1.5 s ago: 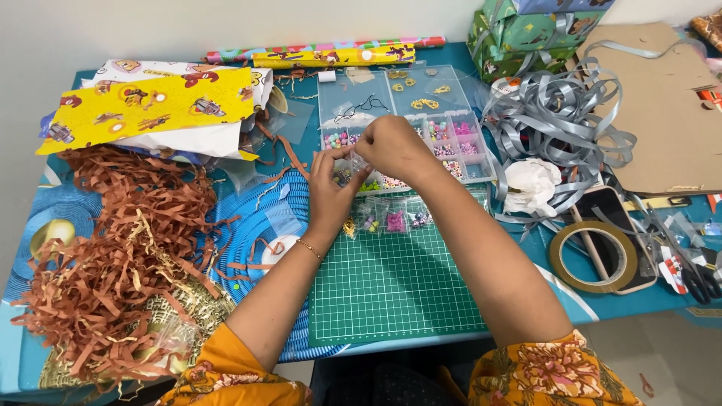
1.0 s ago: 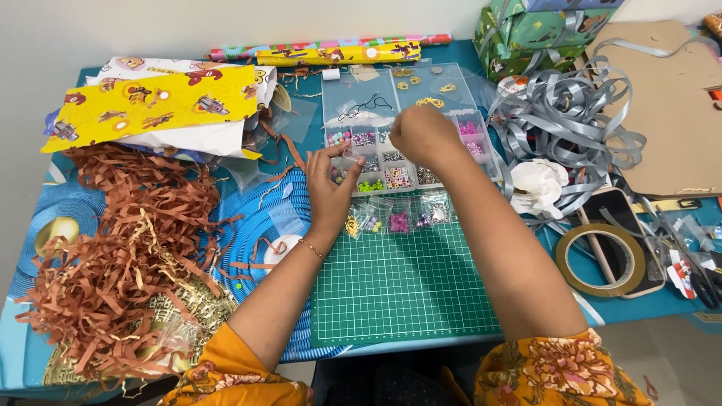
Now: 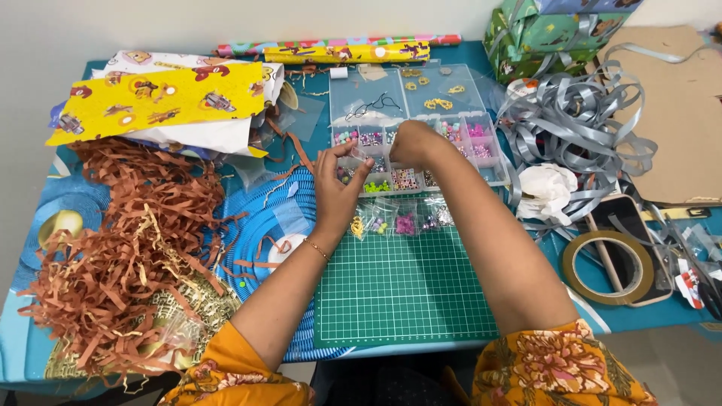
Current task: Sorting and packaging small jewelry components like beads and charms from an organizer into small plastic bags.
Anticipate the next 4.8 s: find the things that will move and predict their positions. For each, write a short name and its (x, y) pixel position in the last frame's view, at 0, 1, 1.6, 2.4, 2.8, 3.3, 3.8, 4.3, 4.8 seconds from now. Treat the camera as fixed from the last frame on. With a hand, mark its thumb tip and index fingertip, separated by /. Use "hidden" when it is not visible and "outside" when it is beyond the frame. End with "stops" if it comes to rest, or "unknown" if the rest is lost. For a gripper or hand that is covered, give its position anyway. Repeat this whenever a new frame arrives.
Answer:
right hand: (396, 155)/(395, 160) (394, 153)/(398, 159) (395, 156)/(399, 153) (391, 148)/(381, 149) (374, 156)/(366, 155) (378, 157)/(372, 153) (408, 152)/(403, 155) stops

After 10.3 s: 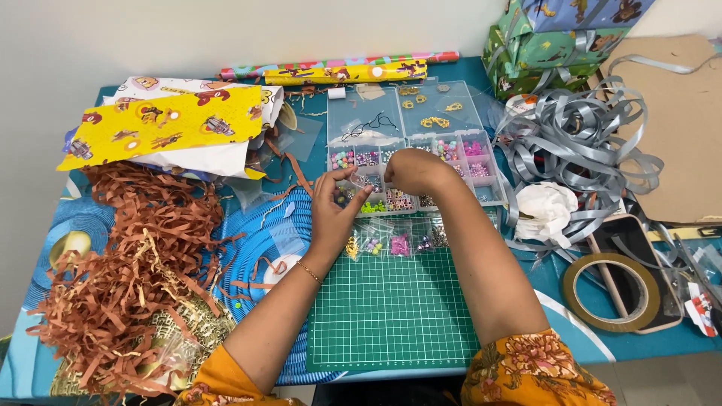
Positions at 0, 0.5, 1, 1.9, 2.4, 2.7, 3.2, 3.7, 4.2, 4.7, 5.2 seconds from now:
small clear plastic bag with dark metallic beads: (351, 187) (350, 188) (352, 189) (352, 189) (351, 188) (353, 190) (354, 188) (341, 183) (337, 179) (343, 181) (349, 185)
left hand: (369, 188)/(356, 171) (368, 188)/(355, 171) (371, 189)/(358, 172) (371, 190)/(358, 172) (371, 189)/(358, 172) (370, 189)/(357, 177) (370, 188)/(357, 175) (351, 176)/(348, 164) (348, 176)/(338, 158) (358, 182)/(346, 164) (366, 186)/(353, 166)
right hand: (398, 179)/(390, 186) (392, 182)/(390, 187) (390, 180)/(387, 183) (393, 181)/(388, 184) (395, 174)/(392, 178) (365, 167)/(361, 170) (369, 172)/(367, 172) (396, 177)/(401, 180) (401, 183)/(400, 188) stops

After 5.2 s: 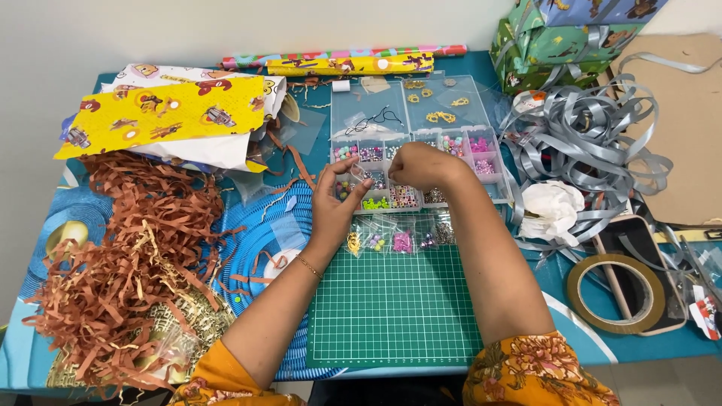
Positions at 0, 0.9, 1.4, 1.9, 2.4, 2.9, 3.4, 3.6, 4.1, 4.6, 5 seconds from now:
small clear plastic bag with dark metallic beads: (353, 179) (353, 181) (356, 182) (352, 180) (355, 182) (371, 196) (425, 222) (446, 233) (499, 259) stops
left hand: (370, 182)/(357, 160) (369, 181)/(356, 159) (372, 181)/(357, 163) (371, 180)/(355, 161) (380, 189)/(352, 163) (374, 187)/(373, 187) (340, 179)/(345, 158) (309, 168)/(307, 151) (390, 216)/(384, 198) (420, 236)/(415, 207) (429, 242)/(423, 206)
right hand: (400, 176)/(399, 183) (399, 176)/(395, 179) (359, 161)/(353, 160) (364, 168)/(357, 171) (372, 173)/(371, 173) (387, 184)/(393, 191) (436, 197)/(432, 196) (511, 223)/(502, 220) (510, 221)/(506, 207) (486, 175)/(491, 135) (499, 170)/(495, 156)

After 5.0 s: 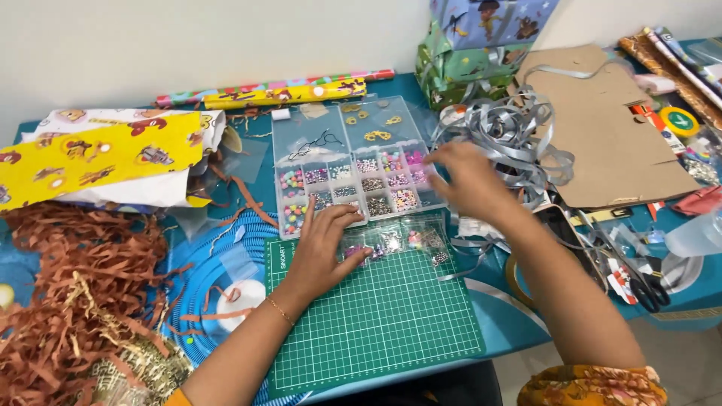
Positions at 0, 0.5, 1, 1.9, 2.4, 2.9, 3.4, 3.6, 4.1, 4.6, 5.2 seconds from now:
small empty clear plastic bag: hidden (361, 206) (336, 207) (320, 233) (350, 228) (346, 225) (350, 228) (349, 228) (345, 232) (345, 233) (351, 227)
left hand: (374, 251)/(363, 218) (379, 269)/(368, 258) (377, 259)/(369, 242) (337, 216)/(326, 202) (349, 228)/(346, 212) (343, 222)/(338, 220) (355, 231)/(344, 204) (349, 231)/(344, 219) (348, 231)/(347, 226) (346, 230)/(343, 229) (356, 239)/(347, 206)
right hand: (430, 177)/(425, 165) (358, 206)/(361, 203) (339, 204)/(335, 194) (301, 220)/(302, 216) (354, 227)/(350, 219) (352, 225)/(349, 219) (357, 229)/(360, 226) (357, 225)/(359, 222) (350, 233)/(352, 232) (351, 233)/(353, 230) (356, 226)/(356, 231)

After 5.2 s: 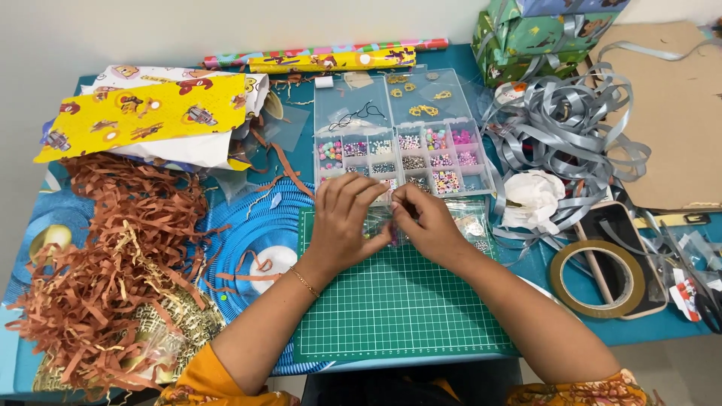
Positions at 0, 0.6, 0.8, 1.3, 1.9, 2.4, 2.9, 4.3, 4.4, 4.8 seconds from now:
small empty clear plastic bag: (387, 208) (382, 203) (385, 204) (385, 199) (386, 207) (386, 208) (357, 194) stops
left hand: (391, 220)/(386, 186) (388, 210)/(383, 186) (389, 213)/(386, 197) (384, 213)/(384, 184) (393, 220)/(392, 199) (389, 220)/(389, 199) (371, 196)/(361, 178) (371, 196)/(353, 176) (377, 202)/(360, 182) (374, 200)/(359, 179)
right hand: (392, 207)/(392, 212) (391, 211)/(382, 206) (386, 217)/(382, 212) (396, 204)/(387, 203) (386, 220)/(389, 219) (384, 229)/(388, 220) (415, 193)/(409, 176) (483, 152)/(477, 118) (486, 155)/(468, 127) (464, 190)/(456, 183)

